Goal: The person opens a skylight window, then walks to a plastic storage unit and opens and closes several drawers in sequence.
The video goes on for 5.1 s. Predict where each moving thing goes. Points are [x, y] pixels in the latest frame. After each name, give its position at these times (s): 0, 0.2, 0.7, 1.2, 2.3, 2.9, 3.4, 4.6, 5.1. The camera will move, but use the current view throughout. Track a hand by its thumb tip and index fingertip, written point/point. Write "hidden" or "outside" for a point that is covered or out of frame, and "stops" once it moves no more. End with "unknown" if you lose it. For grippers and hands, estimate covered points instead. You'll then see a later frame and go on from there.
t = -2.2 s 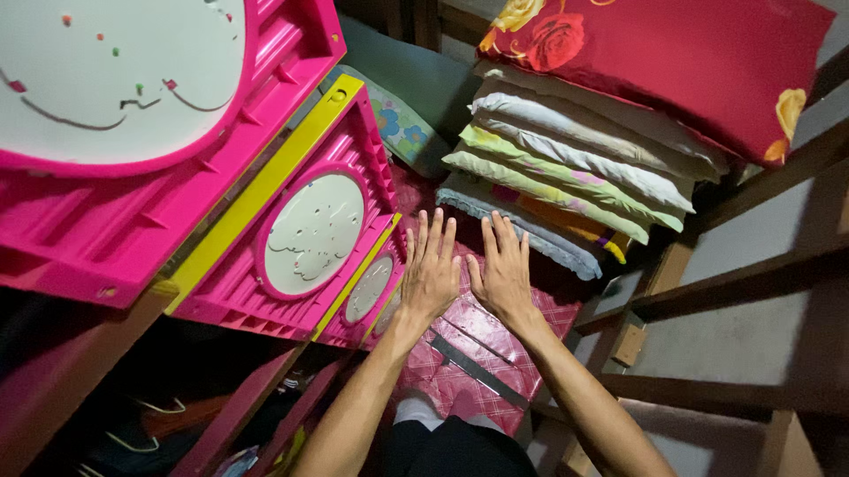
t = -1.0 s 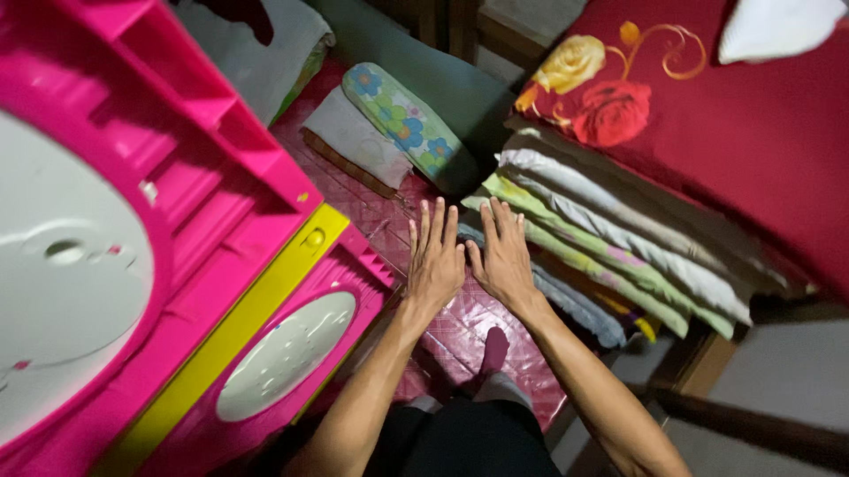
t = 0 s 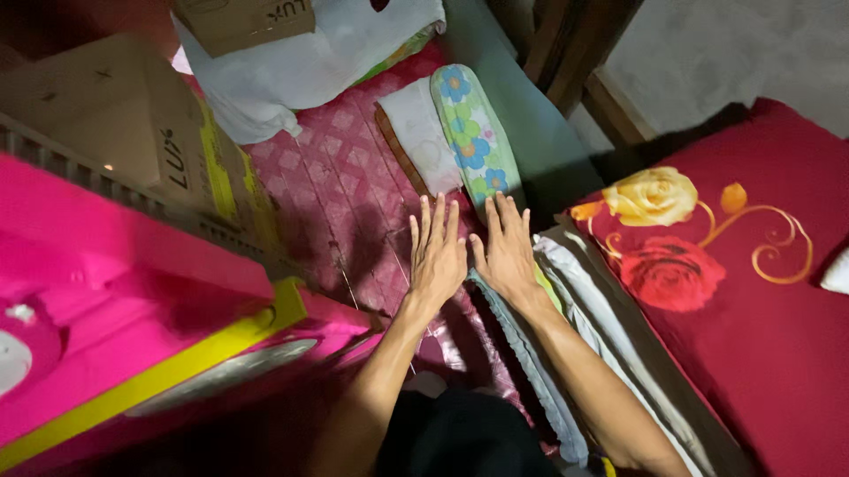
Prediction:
left hand: [462, 241]/[452, 202] [456, 213]/[445, 178] [442, 151]/[427, 118] [420, 104]/[402, 76] [389, 30]/[376, 2] outside outside outside outside
right hand: [474, 237]/[492, 199] [470, 211]/[486, 173] [453, 151]/[466, 116] [438, 100]/[446, 63] [413, 23]/outside outside outside outside outside

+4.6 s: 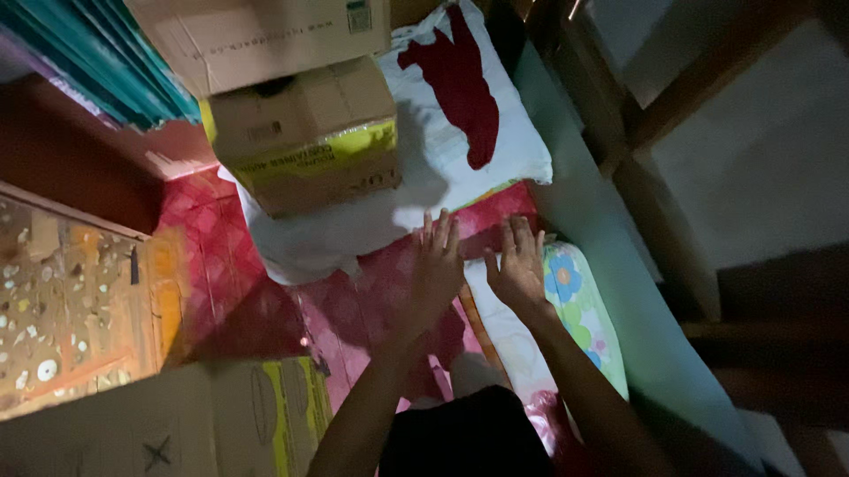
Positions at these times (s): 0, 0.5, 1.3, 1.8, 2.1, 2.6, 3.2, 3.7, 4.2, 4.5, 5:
wood-framed gray window shutter: [657, 42] [657, 42] [657, 42] [657, 42] [657, 42] [657, 42] [657, 42] [657, 42] [657, 42] [657, 42] outside
left hand: [460, 256]/[453, 221] [464, 171]/[464, 136] [466, 89]/[468, 54] [462, 38]/outside [471, 32]/outside outside outside outside outside outside outside
right hand: [487, 251]/[507, 218] [491, 171]/[516, 141] [493, 91]/[517, 58] [482, 41]/[510, 18] [488, 33]/[518, 10] [534, 2]/outside outside outside outside outside outside

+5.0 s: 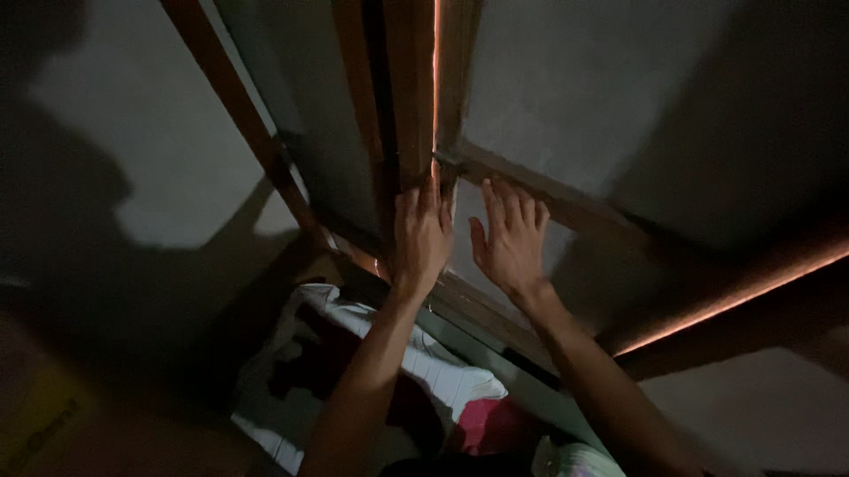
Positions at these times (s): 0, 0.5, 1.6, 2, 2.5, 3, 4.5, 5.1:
left hand: [445, 204]/[429, 170] [444, 177]/[433, 163] [437, 169]/[435, 171] [439, 167]/[432, 159] [434, 173]/[430, 154] [430, 165]/[430, 154] [449, 171]/[444, 166] [446, 177]/[445, 163]
right hand: [477, 220]/[488, 182] [477, 196]/[485, 157] [465, 189]/[463, 159] [465, 181]/[465, 150] [449, 172]/[447, 153] [443, 166]/[438, 151] [465, 173]/[463, 154] [497, 192]/[502, 162]

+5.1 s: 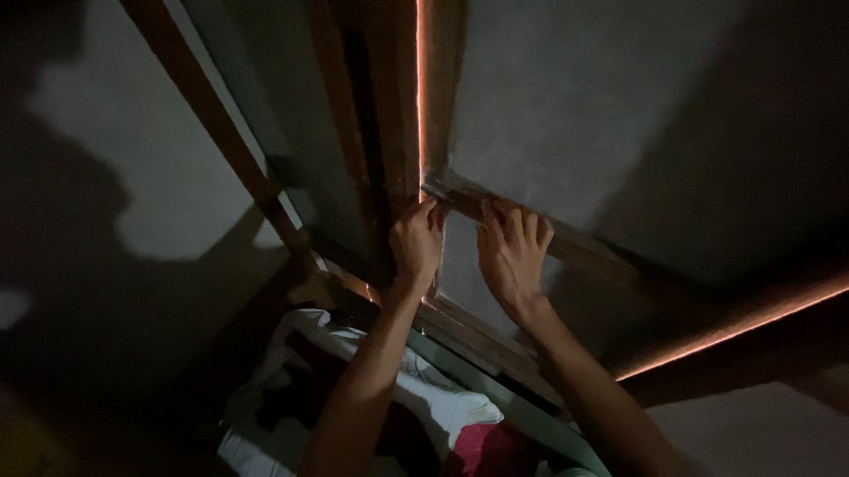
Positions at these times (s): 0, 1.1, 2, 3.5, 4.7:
wood-framed gray window shutter: [570, 241] [580, 238] [595, 240] [607, 233] [627, 214]
left hand: [433, 213]/[431, 198] [469, 214]/[481, 187] [479, 204]/[493, 173] [533, 204]/[539, 174] [579, 211]/[608, 181]
right hand: [484, 230]/[488, 201] [521, 234]/[517, 203] [529, 216]/[528, 193] [549, 242]/[573, 203] [592, 239]/[620, 203]

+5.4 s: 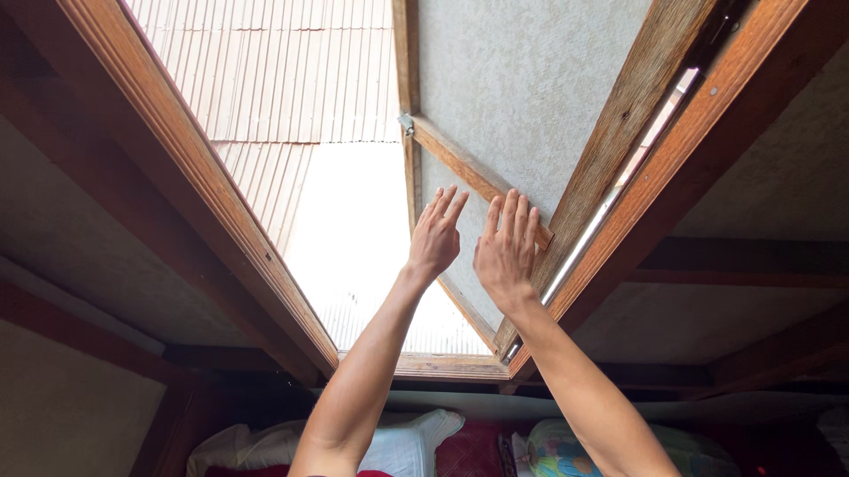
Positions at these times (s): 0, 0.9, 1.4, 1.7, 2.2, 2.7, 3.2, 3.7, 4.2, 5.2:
wood-framed gray window shutter: [494, 183] [536, 174] [560, 176] [575, 176] [596, 181] [613, 181] [621, 183] [605, 215] stops
left hand: [445, 229]/[464, 190] [503, 266]/[500, 241] [527, 286]/[530, 270] [537, 284]/[536, 266] [543, 282]/[540, 264] [546, 279]/[540, 269] [540, 282]/[534, 276] [482, 274]/[472, 245] [454, 279]/[439, 246] [431, 307]/[406, 276]
right hand: [482, 237]/[500, 195] [516, 234]/[526, 194] [529, 249]/[542, 237] [536, 264]/[552, 255] [549, 278]/[554, 252] [562, 286]/[560, 266] [548, 278]/[554, 255] [494, 268]/[508, 231] [467, 283]/[485, 245] [449, 306]/[458, 266]

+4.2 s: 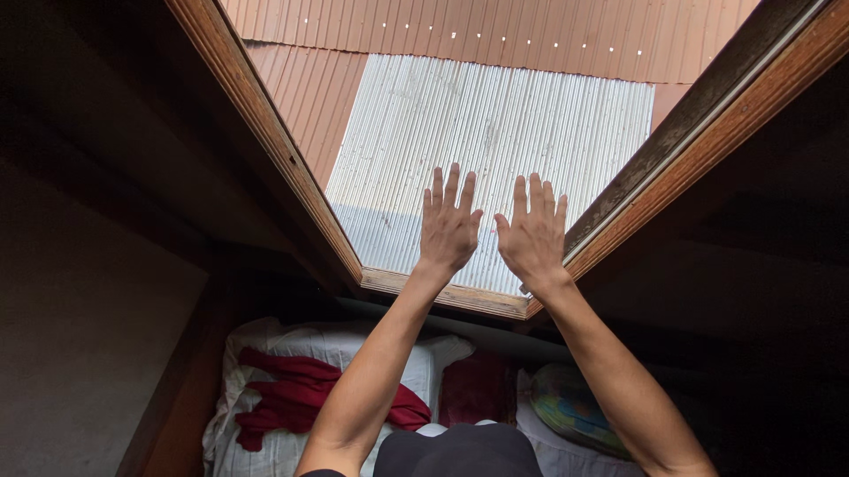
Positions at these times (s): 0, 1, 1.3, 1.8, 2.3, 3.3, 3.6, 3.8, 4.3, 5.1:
left hand: [481, 211]/[471, 173] [452, 237]/[431, 202] [435, 250]/[409, 220] [388, 286]/[356, 261] [339, 365]/[295, 349] outside outside outside outside outside
right hand: [494, 217]/[522, 179] [472, 238]/[488, 198] [453, 251]/[463, 209] [413, 282]/[413, 240] [360, 351]/[350, 307] outside outside outside outside outside

